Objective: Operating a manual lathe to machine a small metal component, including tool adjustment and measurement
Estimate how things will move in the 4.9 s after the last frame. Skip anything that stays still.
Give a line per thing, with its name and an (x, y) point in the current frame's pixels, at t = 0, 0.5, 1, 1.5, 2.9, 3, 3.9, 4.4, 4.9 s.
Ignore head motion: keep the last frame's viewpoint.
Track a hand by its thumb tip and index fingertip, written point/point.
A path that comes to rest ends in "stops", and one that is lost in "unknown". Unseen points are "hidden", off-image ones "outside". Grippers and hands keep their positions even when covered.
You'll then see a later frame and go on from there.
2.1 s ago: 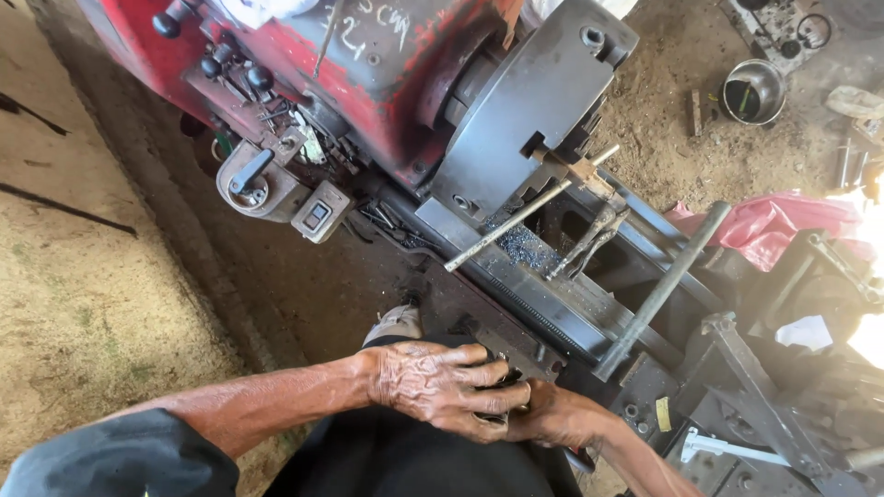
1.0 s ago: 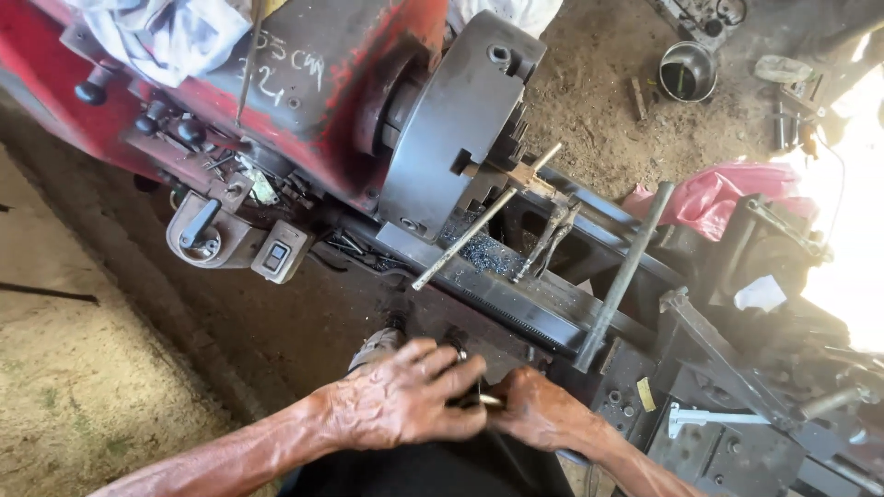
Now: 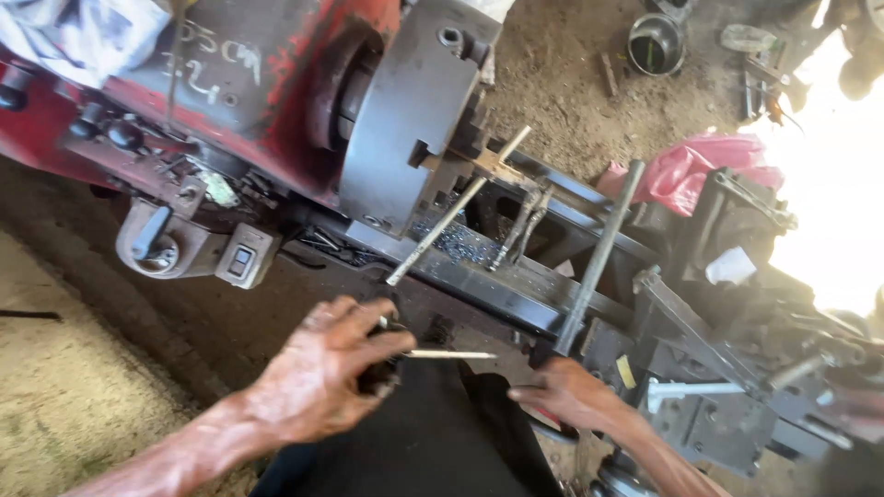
turbine wheel with steel shaft: (387, 353) outside hidden hidden hidden hidden hidden hidden hidden
small brass bushing: hidden (565, 286) (566, 277) (554, 249) (531, 202) (527, 200) (539, 222) (533, 202) (527, 201)
left hand: (387, 391)/(409, 333) (170, 2)/outside unknown
right hand: (511, 386)/(547, 399) (548, 295)/(555, 268) (553, 278)/(565, 266) (549, 240)/(551, 237) (530, 204)/(532, 202) (525, 203)/(526, 202) (519, 211)/(516, 210) (530, 210)/(537, 198) (528, 210)/(529, 202)

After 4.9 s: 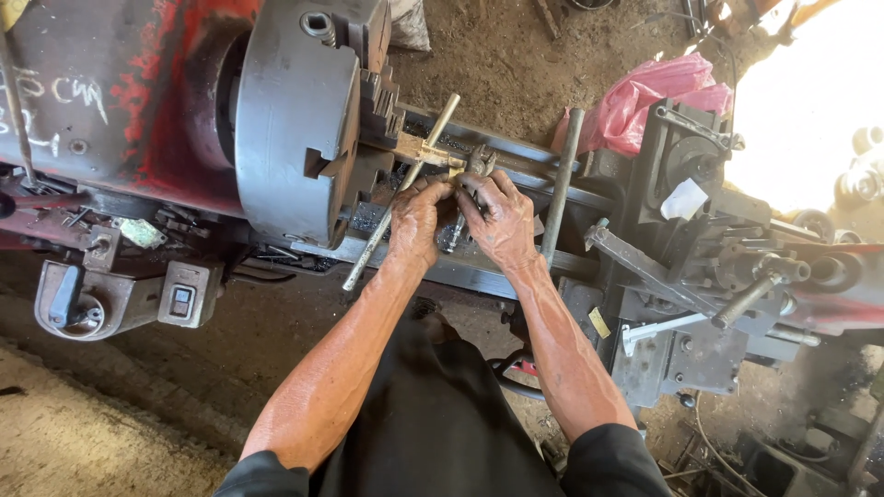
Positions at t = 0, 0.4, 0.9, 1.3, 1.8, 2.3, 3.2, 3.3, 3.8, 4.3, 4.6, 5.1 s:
small brass bushing: (457, 179) hidden hidden hidden (497, 153) (482, 159) (472, 166) (472, 165) (468, 164) hidden hidden hidden
left hand: (453, 188)/(453, 183) (456, 193)/(456, 182) (455, 175)/(456, 169) (458, 166)/(459, 167) (460, 172)/(458, 174) (462, 166)/(455, 176) (462, 163)/(457, 175) (461, 162)/(457, 175) (458, 164)/(455, 175) (413, 232)/(418, 236) (349, 270)/(353, 270) (28, 281)/outside
right hand: (460, 188)/(458, 180) (465, 154)/(468, 157) (461, 156)/(460, 156) (458, 156)/(473, 152) (501, 147)/(485, 141) (482, 163)/(482, 142) (460, 173)/(465, 155) (462, 172)/(466, 155) (464, 165)/(464, 155) (451, 149)/(449, 178) (452, 148)/(447, 182) (439, 149)/(436, 175)

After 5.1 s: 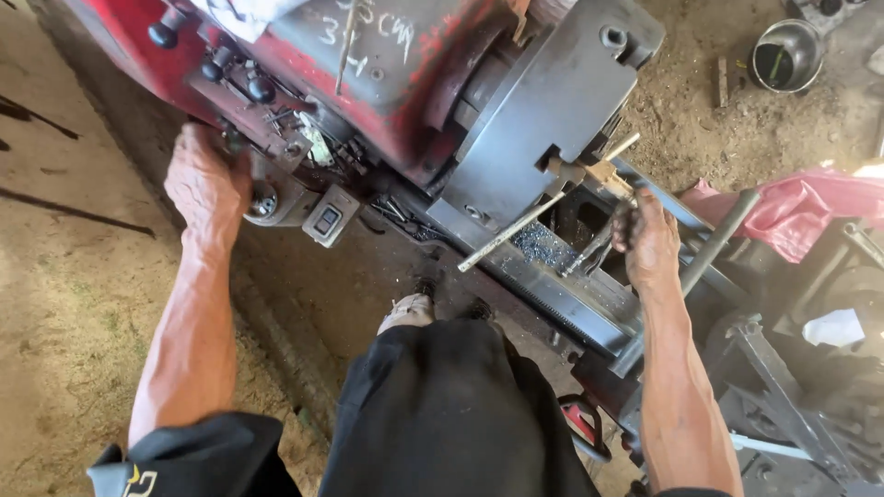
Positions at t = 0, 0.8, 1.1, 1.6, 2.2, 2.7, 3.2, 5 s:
left hand: (246, 157)/(220, 149) (327, 244)/(325, 215) (296, 242)/(289, 216) (266, 232)/(260, 213) (260, 228)/(248, 199) (254, 224)/(244, 198) (250, 212)/(242, 189) (249, 191)/(234, 191)
right hand: (644, 184)/(627, 206) (641, 188)/(631, 208) (641, 188)/(632, 192) (646, 190)/(635, 214) (646, 188)/(633, 218) (646, 187)/(633, 209) (649, 189)/(635, 218) (657, 191)/(640, 222)

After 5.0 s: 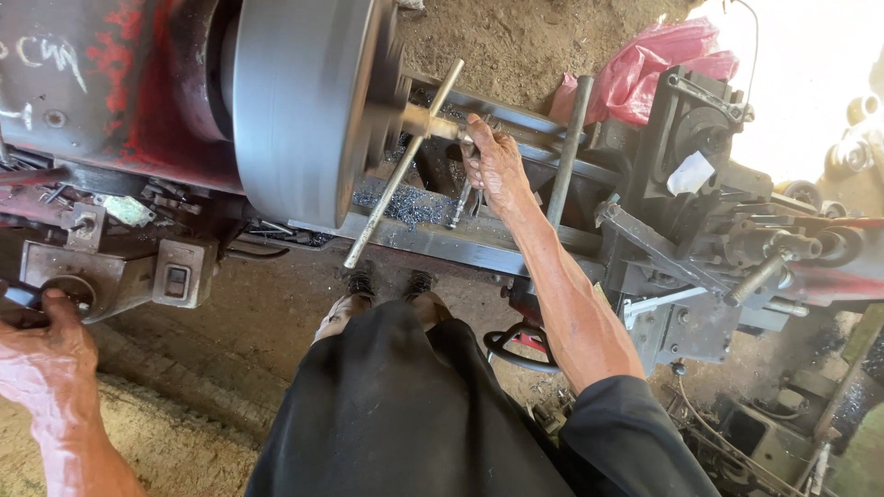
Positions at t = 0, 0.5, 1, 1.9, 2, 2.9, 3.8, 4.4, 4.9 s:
blue switch lever: (17, 293) hidden hidden (58, 278) stops
left hand: (51, 291)/(31, 300) (14, 273)/outside outside (16, 332)/outside (35, 333)/(20, 367) (196, 397)/(191, 413) (214, 385)/(204, 414) (225, 375)/(211, 396) (235, 374)/(217, 404)
right hand: (471, 119)/(472, 155) (465, 117)/(466, 155) (458, 118)/(464, 143) (460, 118)/(463, 144) (457, 115)/(458, 138) (463, 118)/(469, 143) (464, 117)/(469, 121) (460, 112)/(459, 123) (464, 117)/(466, 125)

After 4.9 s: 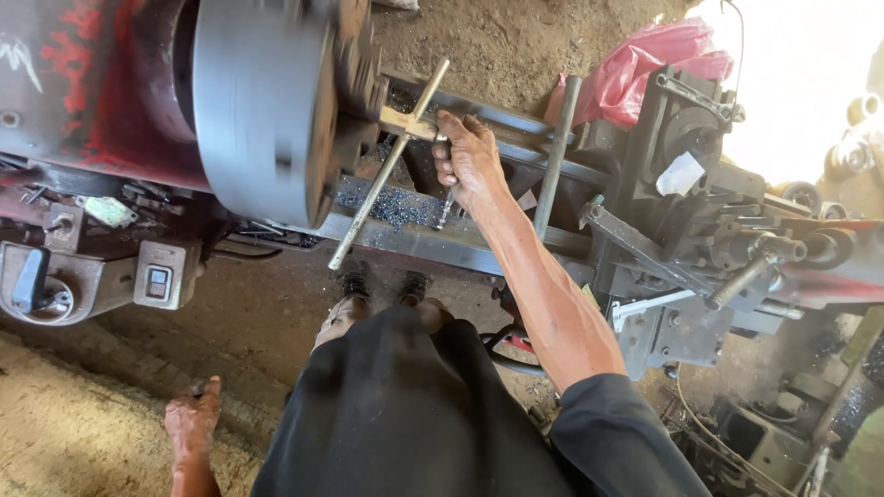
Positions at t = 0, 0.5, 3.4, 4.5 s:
turbine wheel with steel shaft: hidden hidden (302, 280) (438, 354)
small brass bushing: hidden (501, 157) (689, 310) (575, 348)
left hand: (218, 376)/(200, 406) (227, 380)/(214, 412) (220, 260)/(246, 240) (429, 410)/(424, 291)
right hand: (438, 115)/(440, 124) (504, 139)/(505, 154) (689, 339)/(678, 286) (577, 376)/(594, 324)

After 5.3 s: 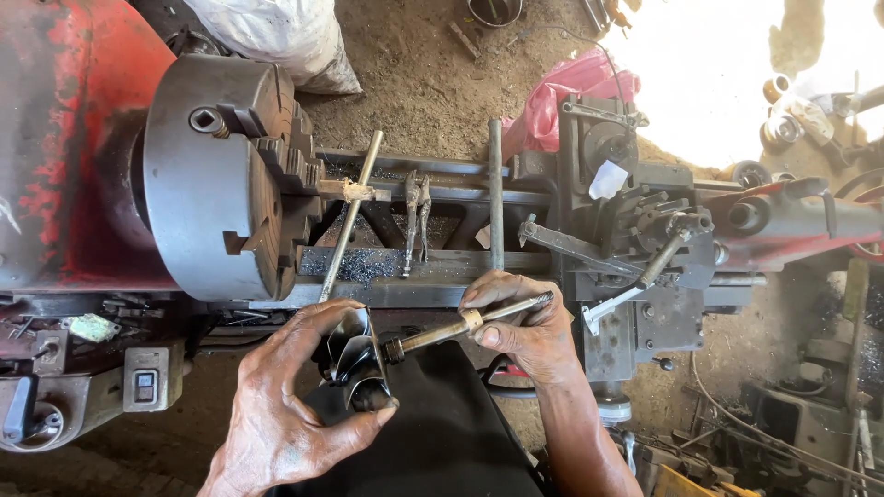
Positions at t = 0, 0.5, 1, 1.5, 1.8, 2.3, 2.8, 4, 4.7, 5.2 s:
turbine wheel with steel shaft: (378, 355) (379, 355) (379, 357) (379, 349) (382, 349) (369, 347) (349, 343) (405, 341) (402, 360) (395, 368)
small brass bushing: (471, 319) (472, 324) (470, 326) (463, 316) (465, 316) (446, 317) (413, 316) hidden (471, 360) (466, 360)
left hand: (385, 403)/(357, 308) (384, 402)/(355, 309) (384, 409)/(355, 309) (385, 402)/(353, 305) (389, 397)/(359, 310) (385, 388)/(347, 305) (357, 387)/(333, 306) (397, 375)/(394, 309) (398, 400)/(388, 316) (396, 410)/(383, 320)
right hand: (484, 339)/(470, 304) (479, 345)/(474, 310) (475, 345)/(469, 317) (468, 326)/(462, 308) (467, 325)/(460, 308) (446, 320)/(444, 313) (446, 359)/(464, 323) (489, 358)/(497, 348) (455, 400)/(520, 374) (451, 375)/(516, 376)

